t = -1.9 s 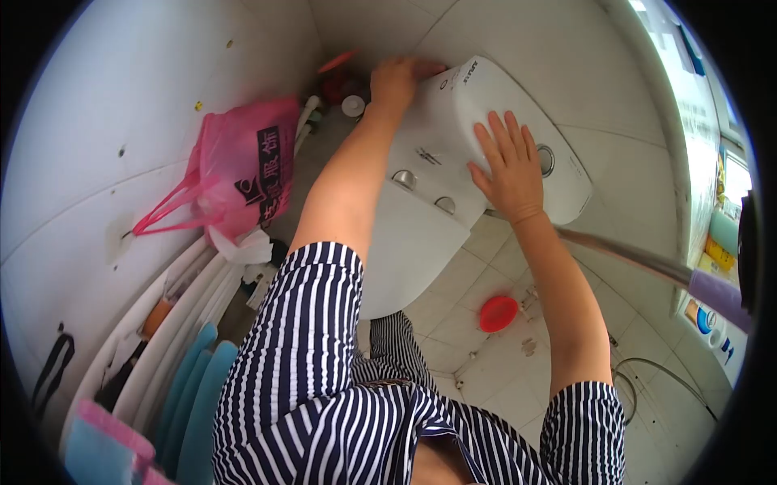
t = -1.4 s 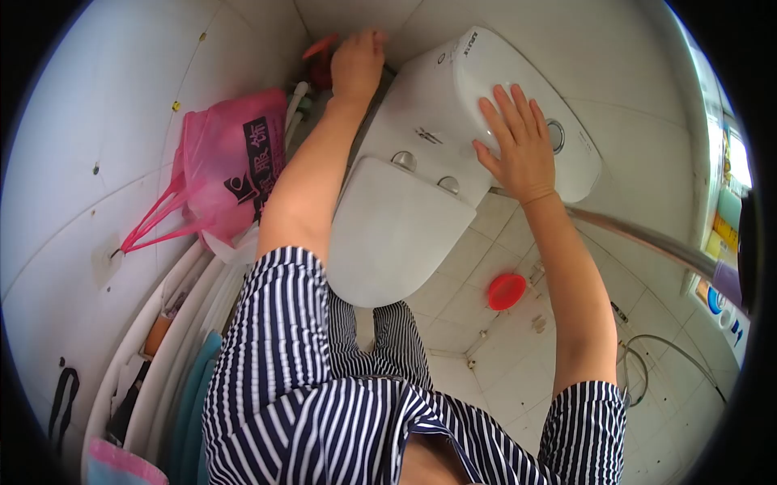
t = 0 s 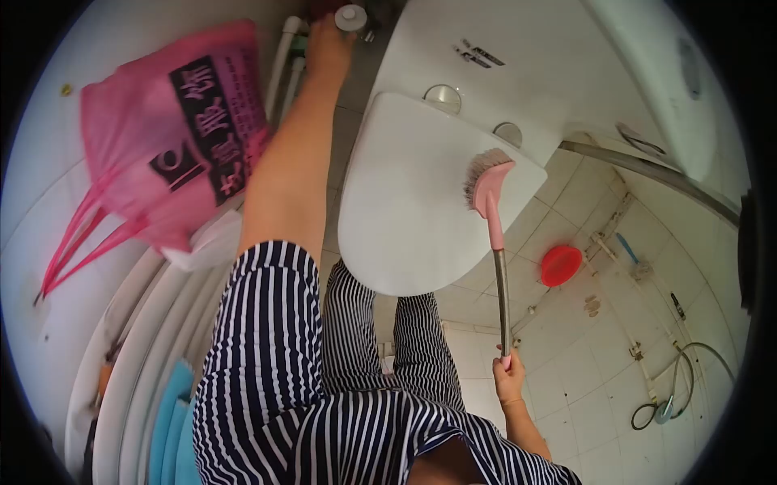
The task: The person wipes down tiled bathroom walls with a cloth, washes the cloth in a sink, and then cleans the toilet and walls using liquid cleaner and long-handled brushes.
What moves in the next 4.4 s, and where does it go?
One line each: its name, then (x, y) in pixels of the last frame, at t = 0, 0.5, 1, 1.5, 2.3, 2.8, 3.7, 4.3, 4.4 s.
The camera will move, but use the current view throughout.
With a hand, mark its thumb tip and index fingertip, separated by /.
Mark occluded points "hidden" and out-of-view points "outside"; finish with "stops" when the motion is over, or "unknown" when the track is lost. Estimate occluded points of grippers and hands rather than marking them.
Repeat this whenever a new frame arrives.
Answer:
pink long-handled scrub brush: (499, 257) (482, 273) (474, 279) (508, 315) (531, 328) (530, 256) (524, 251) stops
white cleaner bottle with green label: (351, 19) (343, 32) (319, 142) (319, 256) (526, 306) (529, 250) (520, 244) (509, 267) (510, 267)
left hand: (352, 29)/(332, 15) (343, 32)/(330, 23) (320, 151)/(320, 142) (323, 294)/(318, 284) (533, 338)/(539, 334) (539, 266)/(543, 267) (537, 265)/(543, 263) (530, 266)/(537, 268) (531, 266)/(538, 269)
right hand: (497, 361)/(499, 349) (488, 357)/(493, 346) (481, 374)/(488, 360) (491, 390)/(496, 378) (523, 361)/(519, 359) (526, 286)/(530, 283) (517, 256)/(531, 244) (517, 282)/(518, 267) (516, 282)/(519, 268)

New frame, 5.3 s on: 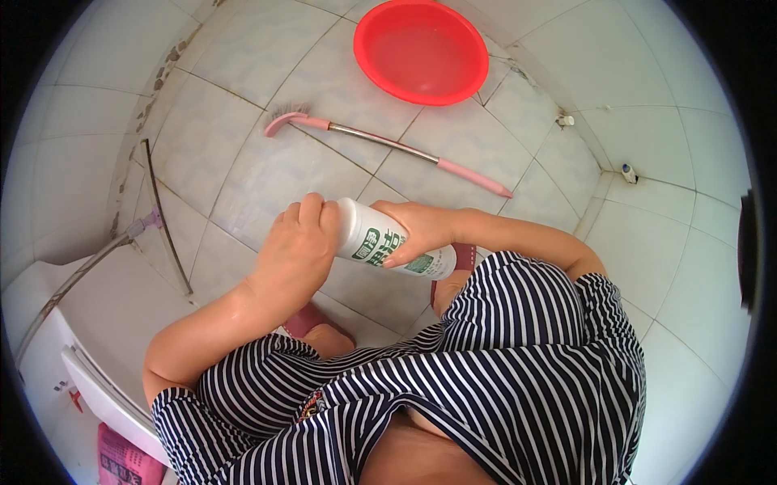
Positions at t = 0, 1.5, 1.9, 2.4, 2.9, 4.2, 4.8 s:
white cleaner bottle with green label: (391, 241) (564, 87) (567, 82) (552, 99) (561, 156) (590, 233) (595, 237)
left hand: (312, 240)/(327, 210) (244, 185)/(248, 170) (244, 186)/(248, 170) (248, 192)/(254, 173) (275, 197)/(281, 180) (295, 192)/(300, 179) (298, 190)/(305, 178)
right hand: (388, 266)/(369, 223) (546, 86)/(539, 72) (552, 74)/(545, 66) (535, 107)/(543, 86) (561, 152)/(581, 144) (626, 225)/(636, 233) (665, 232)/(673, 228)

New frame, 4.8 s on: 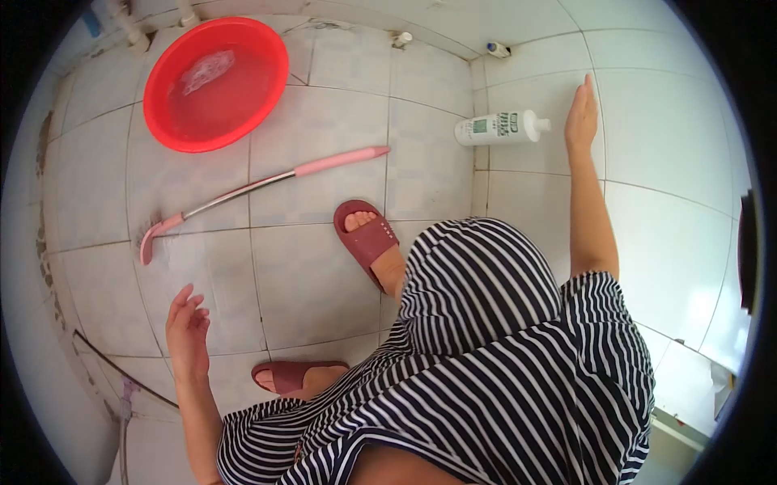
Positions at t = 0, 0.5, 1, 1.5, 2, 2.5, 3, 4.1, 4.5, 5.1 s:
pink long-handled scrub brush: (255, 186) (255, 186) (255, 192) (320, 90) (335, 64) (300, 83) (306, 93) outside hidden hidden
left hand: (191, 301)/(191, 284) (189, 304)/(190, 287) (175, 317)/(178, 301) (98, 363)/(90, 333) (178, 309)/(165, 286) (167, 290)/(155, 265) (163, 302)/(153, 279) (189, 275)/(177, 247) stops
right hand: (574, 87)/(580, 76) (488, 77)/(493, 56) (322, 180)/(312, 169) (407, 115)/(382, 92) (390, 71)/(373, 61) (354, 84)/(345, 78) (366, 92)/(351, 77) (565, 54)/(560, 11) unknown

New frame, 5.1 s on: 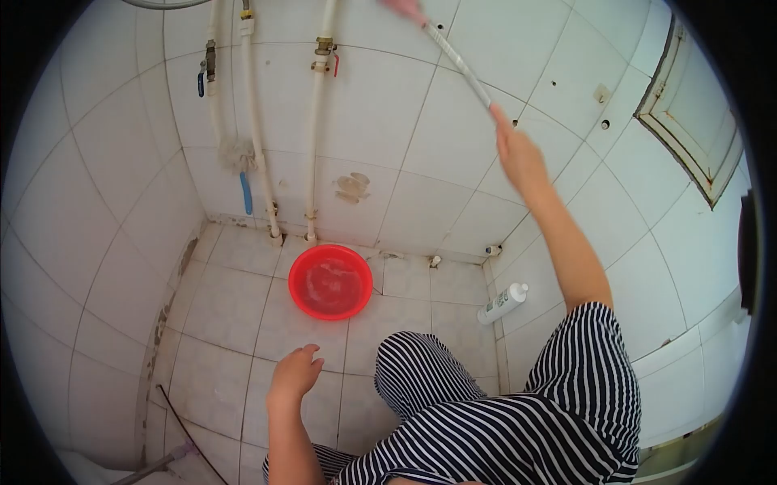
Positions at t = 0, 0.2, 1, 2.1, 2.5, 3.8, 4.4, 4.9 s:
pink long-handled scrub brush: (464, 69) (436, 205) (516, 127) (525, 147) (531, 150) (441, 98) (548, 171) (512, 186)
right hand: (501, 137)/(494, 109) (486, 232)/(469, 211) (535, 190)/(536, 166) (538, 206)/(543, 184) (533, 202)/(538, 180) (494, 144)/(486, 115) (541, 217)/(550, 197) (514, 237)/(522, 219)

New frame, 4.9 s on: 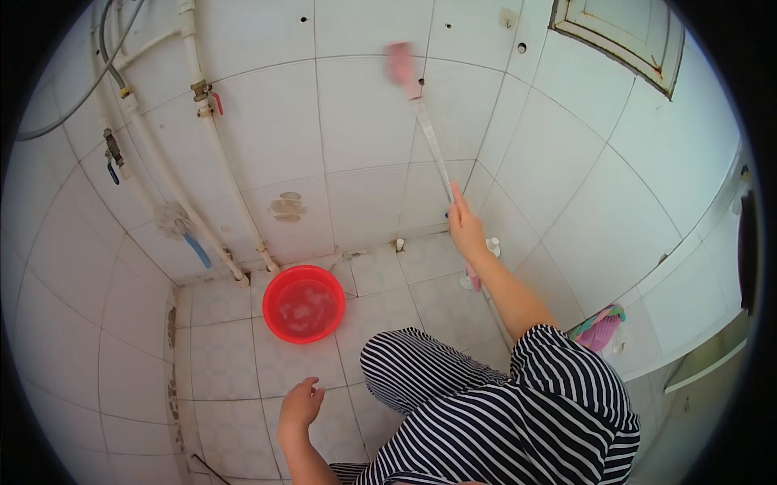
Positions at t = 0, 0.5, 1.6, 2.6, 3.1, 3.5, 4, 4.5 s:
pink long-handled scrub brush: (436, 149) (386, 115) (370, 273) (302, 232) (210, 130) (193, 131) (195, 112) (193, 116)
left hand: (322, 390)/(315, 381) (322, 390)/(315, 380) (323, 391)/(316, 381) (314, 392)/(308, 383) (310, 395)/(303, 385) stops
right hand: (456, 202)/(459, 179) (416, 174)/(418, 148) (409, 279)/(396, 266) (374, 250)/(355, 234) (276, 119)/(251, 110) (253, 99)/(225, 93) (267, 105)/(232, 107) (270, 121)/(233, 119)

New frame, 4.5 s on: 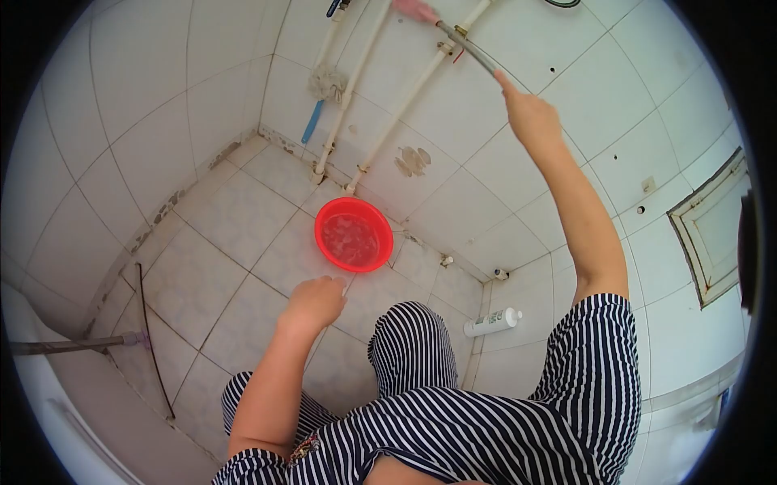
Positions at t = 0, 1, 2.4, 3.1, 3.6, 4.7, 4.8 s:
pink long-handled scrub brush: (474, 51) (418, 134) (433, 119) (386, 225) (405, 256) (470, 147) (459, 151)
right hand: (513, 109)/(493, 82) (456, 159)/(449, 140) (447, 171)/(446, 153) (421, 261)/(415, 244) (432, 290)/(427, 276) (478, 205)/(477, 185) (471, 209)/(471, 190)

